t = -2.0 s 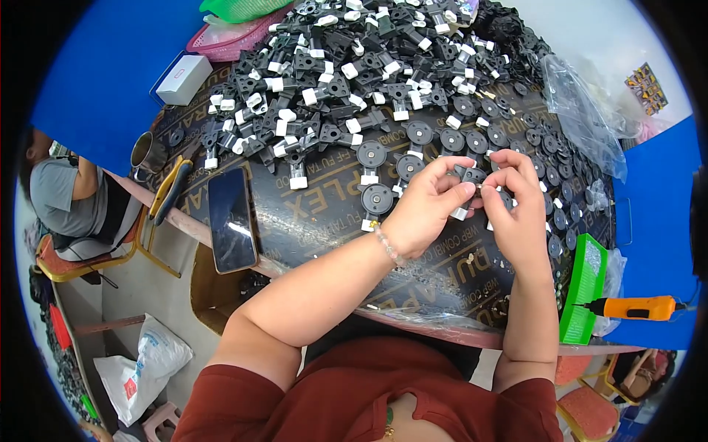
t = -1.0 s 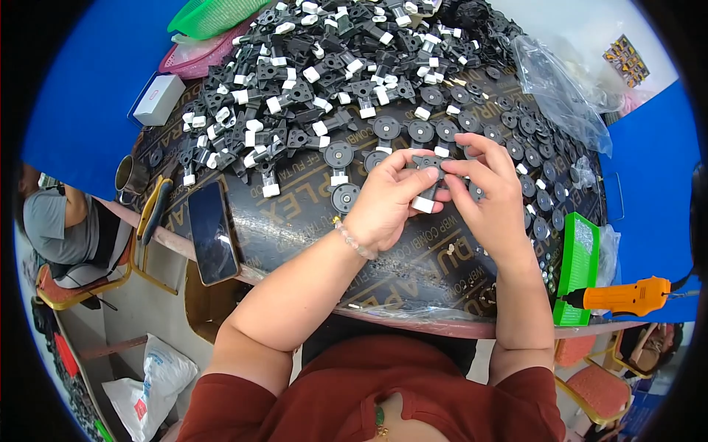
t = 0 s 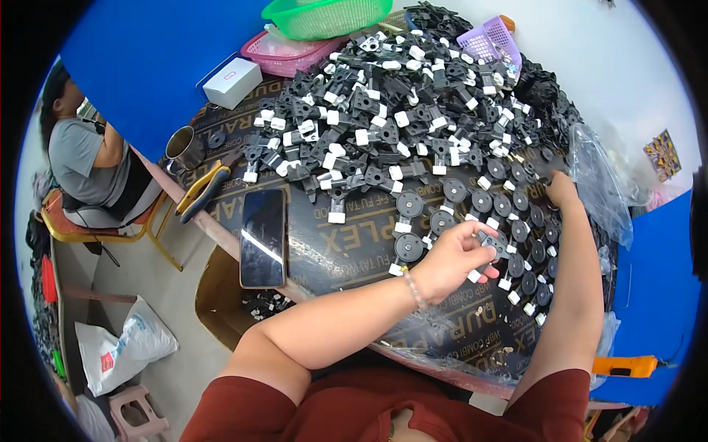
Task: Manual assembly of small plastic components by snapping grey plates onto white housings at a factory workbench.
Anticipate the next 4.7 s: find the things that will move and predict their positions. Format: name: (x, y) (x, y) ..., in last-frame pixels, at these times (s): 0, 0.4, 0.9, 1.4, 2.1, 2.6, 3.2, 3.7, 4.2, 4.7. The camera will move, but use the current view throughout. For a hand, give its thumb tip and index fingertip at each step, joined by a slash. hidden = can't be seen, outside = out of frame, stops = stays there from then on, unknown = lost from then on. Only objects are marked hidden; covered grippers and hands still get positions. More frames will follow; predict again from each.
dark plastic housing with white tip: (487, 252) (494, 249) (500, 262) (505, 268) (515, 275) (513, 292) (504, 299) (470, 302) (471, 295) (495, 307)
round grey plastic disc: hidden (559, 173) (544, 255) (525, 281) (545, 278) (523, 281) (516, 287) (481, 289) (481, 282) (502, 298)
left hand: (493, 251)/(496, 238) (493, 248)/(496, 234) (475, 226)/(489, 223) (477, 230)/(489, 227) (484, 238)/(497, 237) (484, 250)/(498, 246) (491, 268)/(495, 247) (344, 176)/(352, 149) (331, 186)/(334, 173) (525, 280)/(522, 241)
right hand: (550, 182)/(549, 175) (553, 174)/(557, 164) (537, 234)/(533, 219) (496, 279)/(508, 273) (514, 273)/(526, 264) (494, 283)/(506, 266) (489, 293)/(501, 273) (462, 286)/(471, 258) (468, 287)/(475, 263) (566, 320)/(575, 309)

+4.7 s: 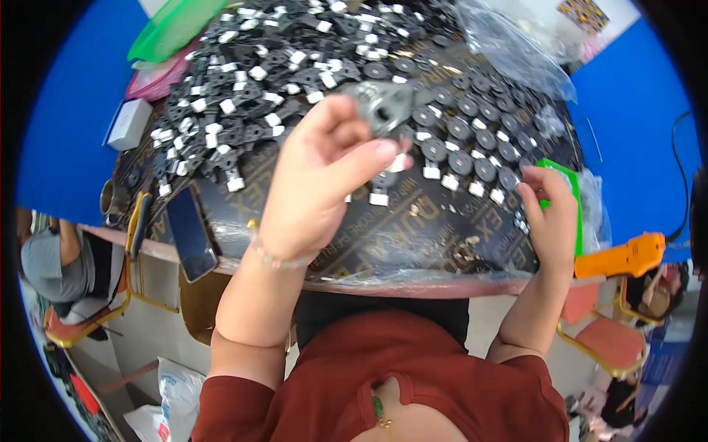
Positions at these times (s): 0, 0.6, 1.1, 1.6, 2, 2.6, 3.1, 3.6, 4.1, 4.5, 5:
dark plastic housing with white tip: (385, 116) (444, 164) (441, 164) (433, 149) (438, 160) (429, 168) (430, 154) (430, 158) (436, 172) (440, 178) (440, 190)
round grey plastic disc: hidden hidden hidden hidden hidden (460, 81) (453, 61) (444, 147) (445, 156) (446, 157) (447, 170)
left hand: (395, 147)/(378, 112) (441, 181)/(434, 143) (440, 179)/(429, 140) (438, 170)/(431, 130) (442, 169)/(435, 138) (437, 163)/(435, 150) (418, 143)/(426, 134) (419, 143)/(425, 134) (424, 151)/(432, 139) (426, 153)/(435, 142) (435, 162)/(433, 140)
right hand: (522, 188)/(527, 172) (513, 218)/(517, 220) (511, 175)/(513, 178) (450, 140)/(445, 141) (466, 139)/(463, 127) (464, 84)/(461, 69) (453, 70)/(447, 48) (449, 168)/(448, 149) (443, 178)/(450, 140) (443, 181)/(449, 142) (446, 191)/(444, 151)

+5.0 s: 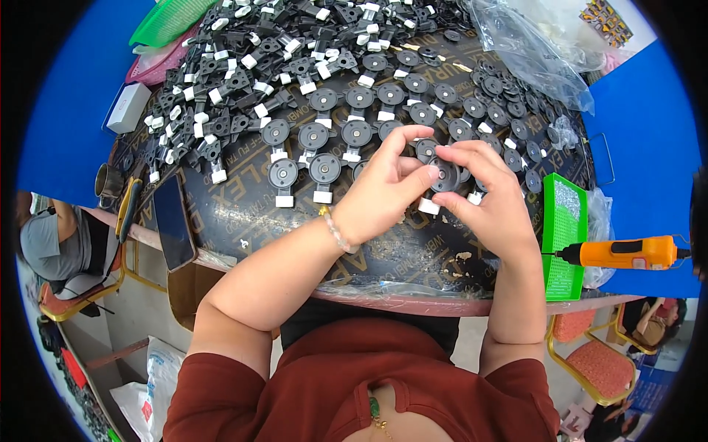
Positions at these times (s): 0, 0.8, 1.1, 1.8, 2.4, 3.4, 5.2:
dark plastic housing with white tip: (433, 198) (406, 199) stops
round grey plastic disc: (442, 176) (414, 180) stops
dark plastic housing with white tip: (216, 162) (216, 165) (217, 156) (416, 147) (436, 167) (424, 177) (430, 189)
left hand: (430, 165)/(432, 140) (216, 148)/(201, 139) (223, 170)/(203, 140) (416, 153)/(411, 118) (429, 177)/(435, 135) (429, 169)/(434, 153) (422, 155)/(441, 148)
right hand: (440, 200)/(442, 154) (414, 200)/(414, 162) (477, 193)/(482, 162) (518, 244)/(519, 240) (526, 234)/(528, 230) (516, 80)/(510, 67) (451, 191)/(448, 138)

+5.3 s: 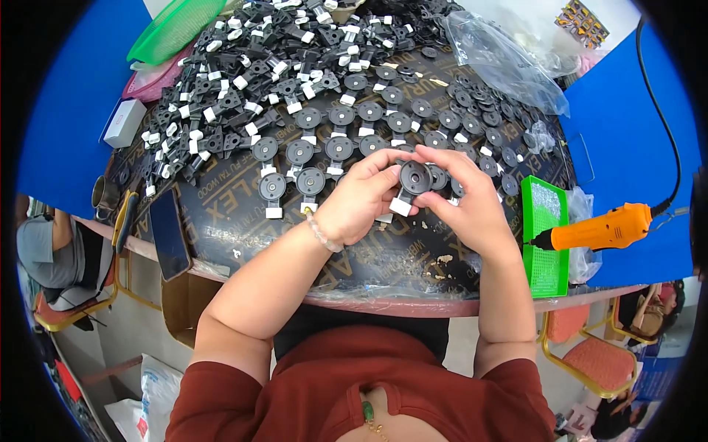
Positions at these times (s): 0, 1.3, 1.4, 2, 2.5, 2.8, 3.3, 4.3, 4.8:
dark plastic housing with white tip: (405, 194) (222, 197) (235, 198) stops
round grey plastic disc: (415, 178) (226, 180) (240, 181) (236, 175) stops
dark plastic housing with white tip: hidden (264, 120) (264, 120) (270, 116) (285, 89) (392, 123) (406, 173) (406, 173) (398, 177)
left hand: (397, 167)/(415, 160) (230, 179)/(223, 164) (242, 180)/(235, 167) (262, 125)/(260, 111) (280, 97)/(281, 69) (374, 119)/(384, 113) (398, 171)/(411, 151) (398, 170)/(406, 146) (394, 160)/(401, 151)
right hand: (426, 198)/(420, 150) (448, 187)/(457, 150) (449, 188)/(457, 150) (447, 185)/(454, 149) (477, 174)/(482, 151) (498, 200)/(501, 198) (499, 239)/(500, 237) (421, 152)/(422, 152) (469, 73)/(470, 67)

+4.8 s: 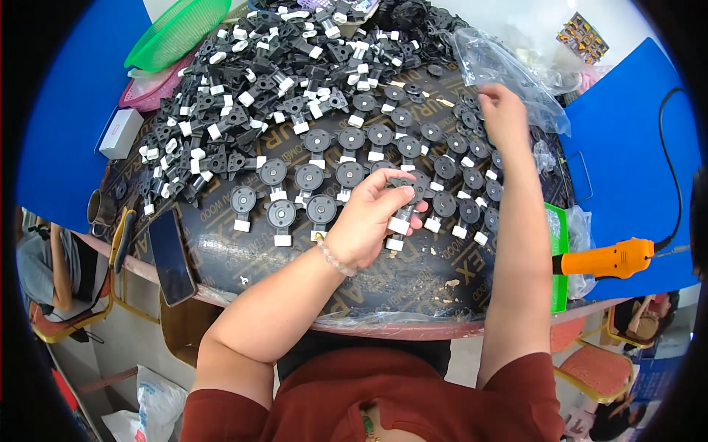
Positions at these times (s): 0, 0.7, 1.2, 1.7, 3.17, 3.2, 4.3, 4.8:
dark plastic housing with white tip: (405, 201) (408, 197) (404, 177) (411, 194) (422, 115) stops
round grey plastic disc: hidden (443, 96) (430, 141) (441, 188) (426, 102) stops
dark plastic housing with white tip: hidden hidden hidden hidden hidden hidden (394, 136) (415, 206)
small metal bearing: hidden hidden (403, 171) (416, 188) hidden hidden hidden hidden
left hand: (407, 190)/(414, 180) (407, 185)/(411, 173) (386, 166)/(403, 156) (402, 179)/(417, 171) (408, 188)/(421, 175) (409, 189)/(422, 176) (379, 168)/(370, 135) (417, 195)/(428, 183)
right hand: (479, 97)/(479, 91) (445, 94)/(443, 88) (439, 138)/(441, 124) (436, 204)/(448, 175) (447, 123)/(448, 111) (447, 128)/(449, 115) (387, 147)/(401, 125) (499, 270)/(502, 263)

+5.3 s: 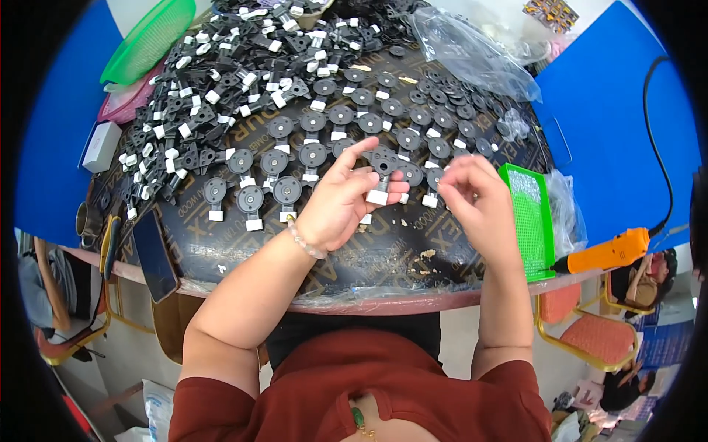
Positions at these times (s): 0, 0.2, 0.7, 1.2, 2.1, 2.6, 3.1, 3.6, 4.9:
dark plastic housing with white tip: (382, 172) (381, 168) (367, 170) (366, 168) (365, 159) (372, 176) (372, 125) (243, 136) (241, 139)
round grey plastic disc: hidden hidden hidden (439, 95) (392, 139) (385, 161) (392, 109) (261, 119) (244, 125)
left hand: (380, 173)/(385, 143) (379, 169)/(385, 147) (372, 162)/(379, 152) (374, 164)/(379, 152) (363, 149)/(376, 141) (368, 160)/(379, 144) (377, 175)/(371, 129) (392, 201)/(400, 164) (361, 145)/(381, 132)
right hand: (448, 189)/(450, 185) (402, 156)/(399, 156) (478, 80)/(477, 76) (441, 104)/(445, 98) (406, 143)/(403, 138) (395, 182)/(389, 145) (394, 134)/(393, 92) (263, 129)/(258, 107) (425, 178)/(420, 144)

